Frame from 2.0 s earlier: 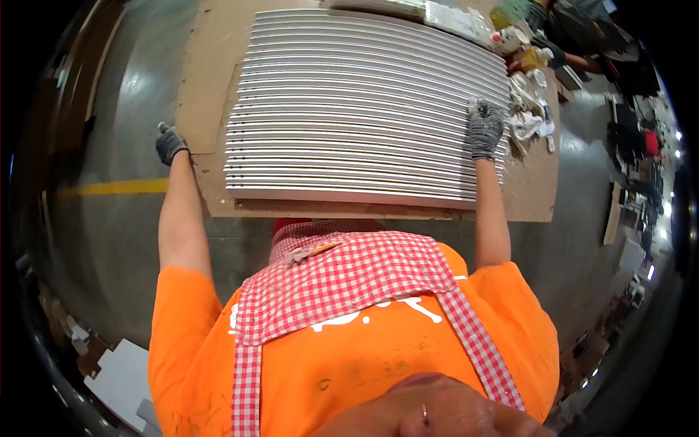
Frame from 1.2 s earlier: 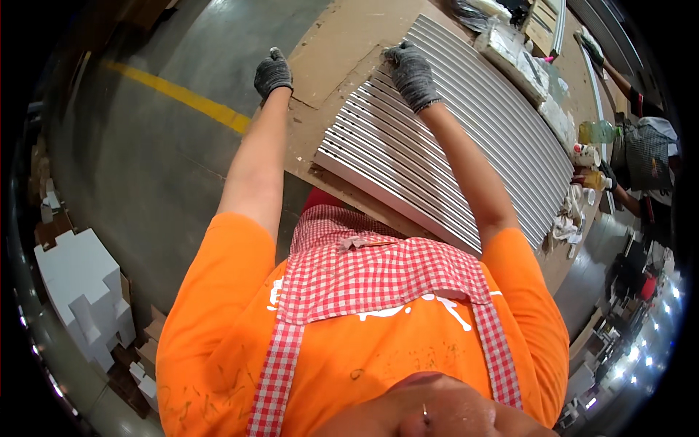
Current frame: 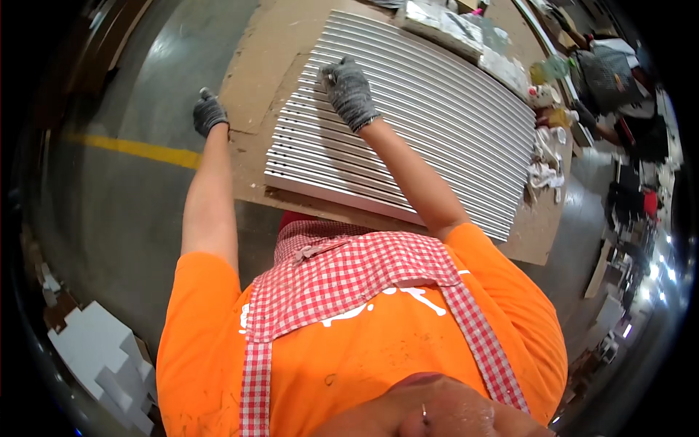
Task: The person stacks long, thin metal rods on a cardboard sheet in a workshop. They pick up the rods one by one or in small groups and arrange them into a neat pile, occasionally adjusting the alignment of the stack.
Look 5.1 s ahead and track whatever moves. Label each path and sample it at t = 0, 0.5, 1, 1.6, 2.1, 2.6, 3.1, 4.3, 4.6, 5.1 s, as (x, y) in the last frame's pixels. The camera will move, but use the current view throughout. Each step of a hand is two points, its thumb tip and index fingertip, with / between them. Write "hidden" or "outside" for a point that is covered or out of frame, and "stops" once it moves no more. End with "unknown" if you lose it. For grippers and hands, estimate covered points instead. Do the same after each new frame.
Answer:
small white wiping cloth: (327, 73) (499, 154) (531, 180) (469, 146) (356, 97) (308, 82) (309, 80) (306, 80) (326, 108) (495, 179)
right hand: (324, 76)/(324, 76) (496, 151)/(499, 153) (525, 177)/(530, 177) (463, 143)/(468, 144) (355, 102)/(353, 96) (306, 91)/(303, 85) (305, 84)/(304, 81) (305, 89)/(302, 84) (329, 112)/(322, 107) (493, 177)/(497, 173)

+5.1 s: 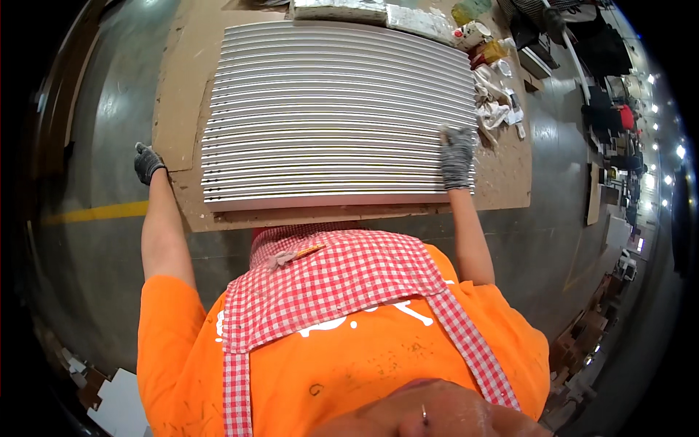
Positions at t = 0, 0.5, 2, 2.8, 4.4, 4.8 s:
small white wiping cloth: (446, 133) (484, 158) (222, 133) (213, 137) (399, 159) (487, 172)
left hand: (137, 143)/(146, 156) (136, 142)/(145, 154) (149, 131)/(163, 139) (151, 131)/(166, 138) (144, 135)/(152, 149) (144, 134)/(149, 148)
right hand: (442, 132)/(446, 127) (480, 156)/(484, 153) (221, 137)/(226, 125) (214, 138)/(209, 131) (391, 158)/(399, 155) (485, 170)/(490, 171)

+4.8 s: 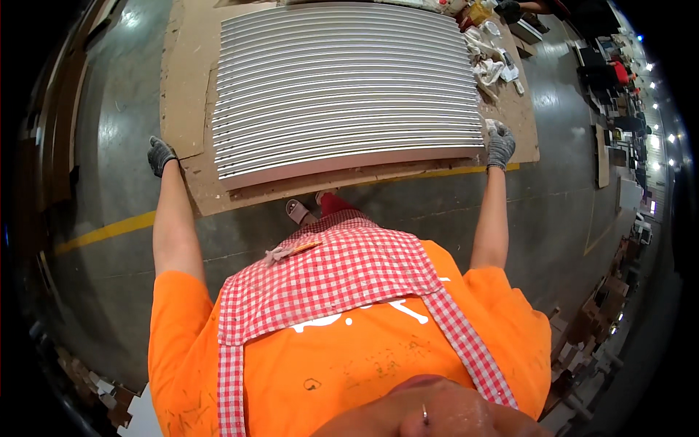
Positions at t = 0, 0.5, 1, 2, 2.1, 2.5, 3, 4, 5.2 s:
small white wiping cloth: (491, 127) (493, 133) (485, 134) (483, 148) (480, 148) (402, 148) (250, 166) (225, 152) (225, 157)
right hand: (488, 124)/(493, 125) (488, 131)/(491, 131) (484, 134)/(487, 130) (477, 146)/(483, 144) (473, 148)/(482, 147) (396, 150)/(407, 151) (248, 177)/(255, 163) (231, 158)/(224, 152) (237, 170)/(223, 156)

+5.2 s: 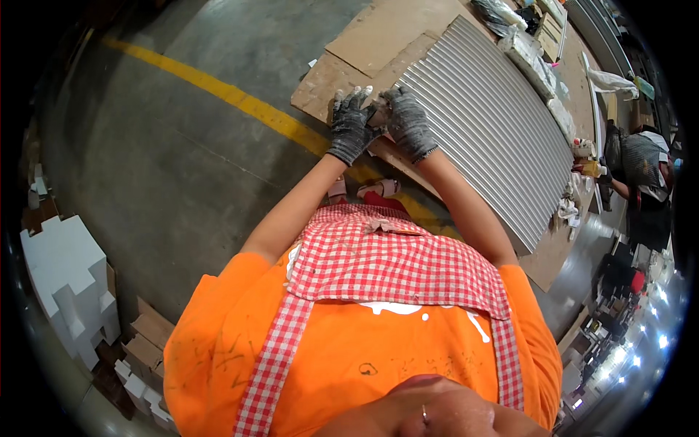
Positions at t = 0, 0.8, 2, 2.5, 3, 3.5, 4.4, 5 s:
small white wiping cloth: (384, 99) (382, 94) (445, 158) (520, 238) (531, 250) (524, 249) (512, 211) (422, 115)
left hand: (383, 130)/(376, 102) (387, 129)/(377, 99) (374, 122)/(379, 99) (364, 115)/(373, 97) (363, 106)/(366, 87) (393, 95)/(395, 79) (358, 79)/(367, 80) (329, 84)/(335, 88)
right hand: (383, 118)/(383, 97) (381, 99)/(384, 87) (440, 155)/(444, 152) (517, 237)/(520, 234) (530, 250)/(532, 247) (523, 248)/(524, 249) (509, 208)/(514, 211) (419, 117)/(427, 115)

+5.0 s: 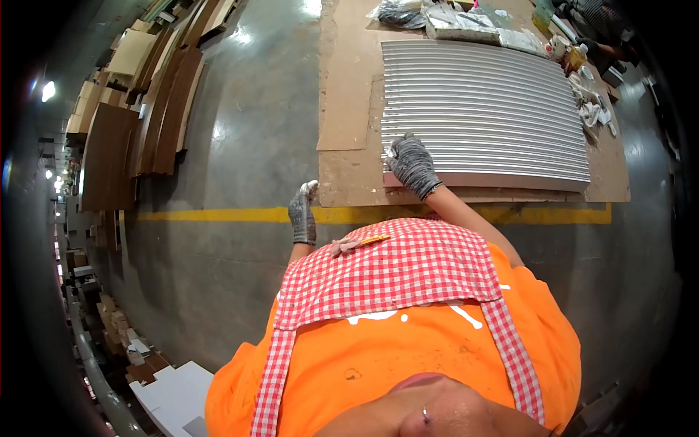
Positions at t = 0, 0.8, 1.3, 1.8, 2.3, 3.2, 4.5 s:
small white wiping cloth: (390, 153) (459, 142) (584, 165) (576, 138) (597, 142) hidden hidden
crumpled white rags: (590, 107) (590, 107) (590, 107) (590, 107) (590, 107) (590, 97) (612, 148)
left hand: (303, 187)/(312, 184) (383, 172)/(373, 141) (476, 154)/(479, 133) (469, 141)/(466, 126) (468, 140)/(469, 127) (468, 141)/(469, 127) (474, 139)/(473, 126)
right hand: (388, 157)/(395, 149) (453, 144)/(459, 135) (584, 166)/(585, 169) (574, 144)/(579, 144) (599, 141)/(594, 142) (573, 94)/(585, 91) (608, 141)/(613, 138)

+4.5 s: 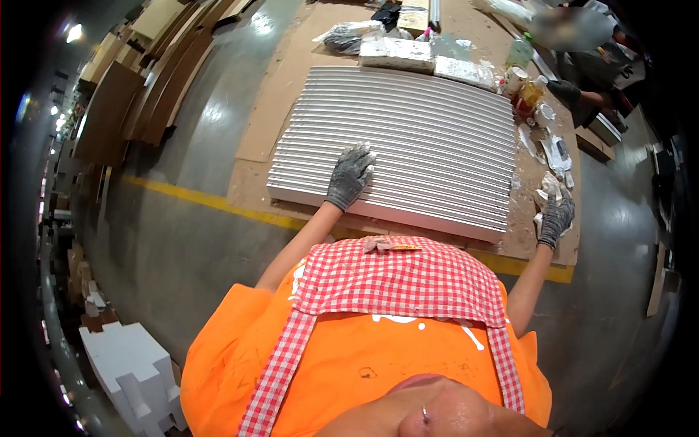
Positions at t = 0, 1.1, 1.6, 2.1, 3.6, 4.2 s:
stack of long metal rods: (399, 144) (399, 144) (399, 144) (399, 144) (421, 145) (424, 144)
left hand: (371, 168)/(374, 156) (349, 206)/(346, 157) (343, 201)/(338, 149) (354, 206)/(352, 159) (361, 68)/(346, 64) (368, 71)/(358, 71)
right hand: (551, 190)/(561, 187) (401, 212)/(429, 171) (375, 206)/(408, 169) (394, 207)/(416, 177) (416, 180)/(433, 163) (421, 184)/(436, 170)

